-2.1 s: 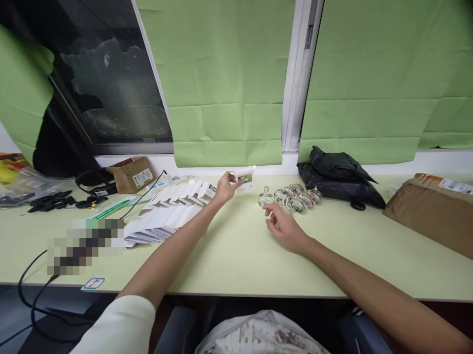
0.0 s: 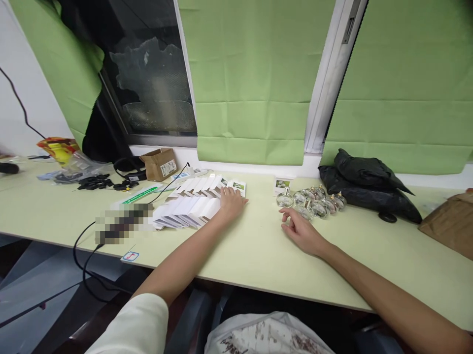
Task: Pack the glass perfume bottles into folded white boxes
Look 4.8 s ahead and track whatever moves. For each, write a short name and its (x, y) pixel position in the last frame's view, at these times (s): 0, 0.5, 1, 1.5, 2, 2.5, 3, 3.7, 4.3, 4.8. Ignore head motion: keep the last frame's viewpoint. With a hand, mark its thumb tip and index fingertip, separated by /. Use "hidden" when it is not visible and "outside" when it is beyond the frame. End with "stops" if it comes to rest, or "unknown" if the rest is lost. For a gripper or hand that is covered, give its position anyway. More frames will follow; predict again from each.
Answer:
white box with green picture: (237, 188) (260, 200) (263, 205) (264, 213) (265, 213) (267, 210) (268, 215) (275, 213) (280, 214) (282, 216)
left hand: (247, 199)/(240, 193) (260, 201)/(259, 204) (262, 202)/(261, 207) (268, 211)/(257, 201) (269, 213)/(257, 202) (268, 211)/(259, 197) (271, 217)/(263, 200) (275, 209)/(271, 197) (276, 211)/(271, 193) (274, 210)/(277, 199)
right hand: (285, 226)/(280, 213) (285, 226)/(279, 218) (285, 224)/(280, 216) (284, 225)/(279, 218) (284, 226)/(279, 219) (285, 226)/(280, 217) (285, 226)/(280, 217) (283, 224)/(282, 204) (287, 215)/(285, 199) (288, 213)/(286, 198)

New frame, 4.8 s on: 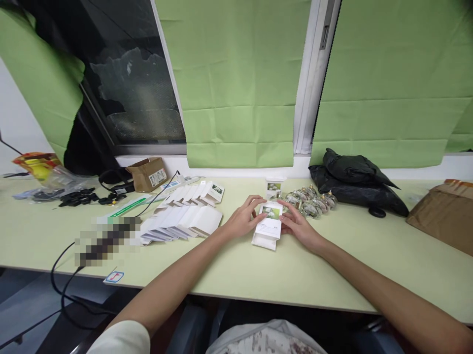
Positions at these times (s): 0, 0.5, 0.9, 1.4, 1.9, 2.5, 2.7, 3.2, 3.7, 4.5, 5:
left hand: (266, 215)/(269, 203) (260, 216)/(263, 209) (258, 217)/(265, 214) (268, 232)/(270, 220) (267, 239)/(271, 222) (253, 230)/(266, 220) (255, 239)/(265, 219) (263, 242)/(267, 218) (258, 234)/(267, 217) (263, 234)/(266, 217) (260, 230)/(263, 218)
right hand: (280, 217)/(278, 201) (278, 219)/(281, 208) (278, 219)/(283, 224) (279, 219)/(283, 225) (277, 220)/(282, 223) (274, 233)/(270, 220) (275, 237)/(269, 220) (280, 232)/(270, 218) (278, 231)/(270, 218) (274, 231)/(271, 231) (277, 228)/(274, 229)

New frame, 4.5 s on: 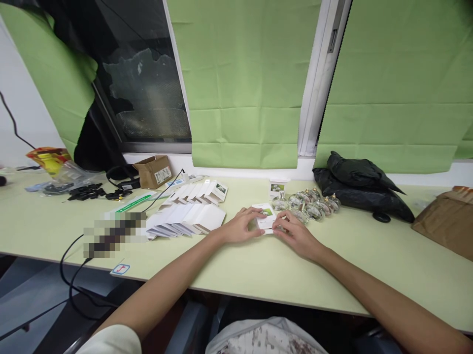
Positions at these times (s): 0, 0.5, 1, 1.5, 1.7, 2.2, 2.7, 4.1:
white box with green picture: (265, 219) (266, 219) (265, 219) (264, 219) (265, 219) (264, 220) (267, 229) (266, 236)
left hand: (265, 234)/(269, 217) (263, 230)/(266, 218) (264, 237)/(268, 217) (263, 233)/(266, 218) (263, 231)/(266, 218) (265, 234)/(267, 218) (265, 229)/(261, 208) (268, 229)/(262, 208)
right hand: (277, 231)/(273, 231) (279, 229)/(276, 230) (279, 232)/(275, 234) (279, 231)/(277, 234) (278, 230)/(273, 226) (276, 228)/(271, 225) (277, 224)/(278, 216) (278, 224)/(276, 220)

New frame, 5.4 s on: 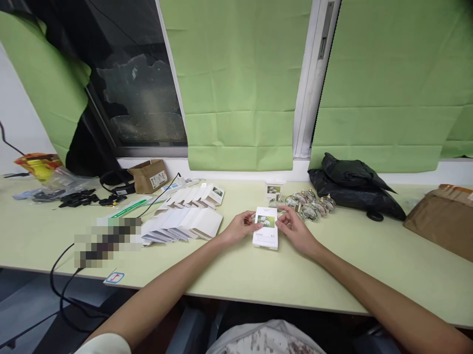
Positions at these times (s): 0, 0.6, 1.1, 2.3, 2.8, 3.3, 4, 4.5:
white box with green picture: (265, 227) (266, 222) (262, 222) (253, 206) (254, 196) stops
plain white cardboard insert: (209, 222) (209, 222) (209, 222) (209, 222) (209, 222) (218, 220) (265, 223) (270, 216)
left hand: (263, 225)/(261, 216) (259, 221)/(259, 210) (251, 213)/(253, 213) (250, 211)/(245, 203) (254, 208)/(246, 195) (225, 226)/(213, 216) (263, 232)/(260, 214) (269, 222)/(262, 204)
right hand: (277, 222)/(277, 209) (280, 223)/(273, 213) (286, 224)/(270, 215) (277, 231)/(268, 221) (275, 234)/(267, 226) (274, 234)/(267, 226) (274, 234)/(266, 231) (275, 223)/(273, 227)

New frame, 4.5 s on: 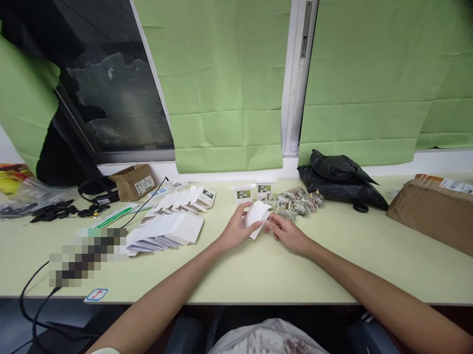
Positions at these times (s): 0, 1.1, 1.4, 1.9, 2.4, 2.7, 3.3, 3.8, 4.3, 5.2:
left hand: (261, 222)/(253, 204) (245, 206)/(247, 202) (243, 204)/(245, 201) (241, 203)/(243, 199) (258, 218)/(258, 209) (260, 219)/(260, 212) (260, 220)/(256, 213) (261, 222)/(257, 213) (261, 223)/(257, 213) (262, 228)/(260, 212)
right hand: (267, 222)/(265, 226) (270, 222)/(270, 206) (268, 223)/(266, 217) (269, 224)/(272, 212) (269, 224)/(273, 205) (270, 220)/(277, 196) (273, 215)/(270, 202) (271, 218)/(267, 211) (271, 218)/(268, 213) (273, 215)/(270, 211)

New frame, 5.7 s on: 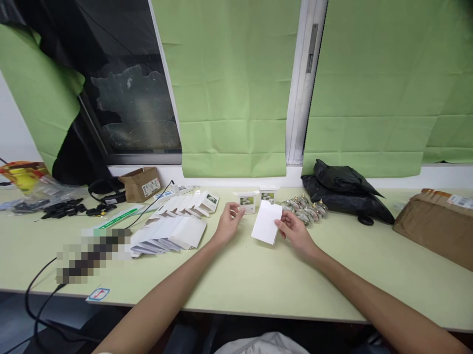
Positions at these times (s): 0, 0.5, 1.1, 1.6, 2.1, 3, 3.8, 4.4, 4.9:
white box with green picture: (247, 203) (251, 206) (250, 215) (259, 226) (261, 227) (261, 226) (259, 232) (256, 241) (257, 242)
plain white cardboard insert: (267, 222) (267, 220) (277, 212) (271, 217) (270, 219) (270, 218) (269, 222) (267, 226) (266, 220)
left hand: (244, 209)/(240, 207) (249, 213)/(236, 197) (237, 216)/(243, 208) (245, 225)/(253, 215) (247, 226)/(254, 217) (248, 225)/(254, 216) (257, 232)/(263, 220) (251, 227)/(256, 219) (260, 230)/(260, 219)
right hand: (277, 220)/(276, 218) (277, 223)/(276, 214) (287, 218)/(289, 208) (282, 224)/(281, 214) (280, 226)/(279, 215) (281, 224)/(279, 214) (280, 226)/(276, 217) (276, 233)/(275, 216) (274, 232)/(274, 216)

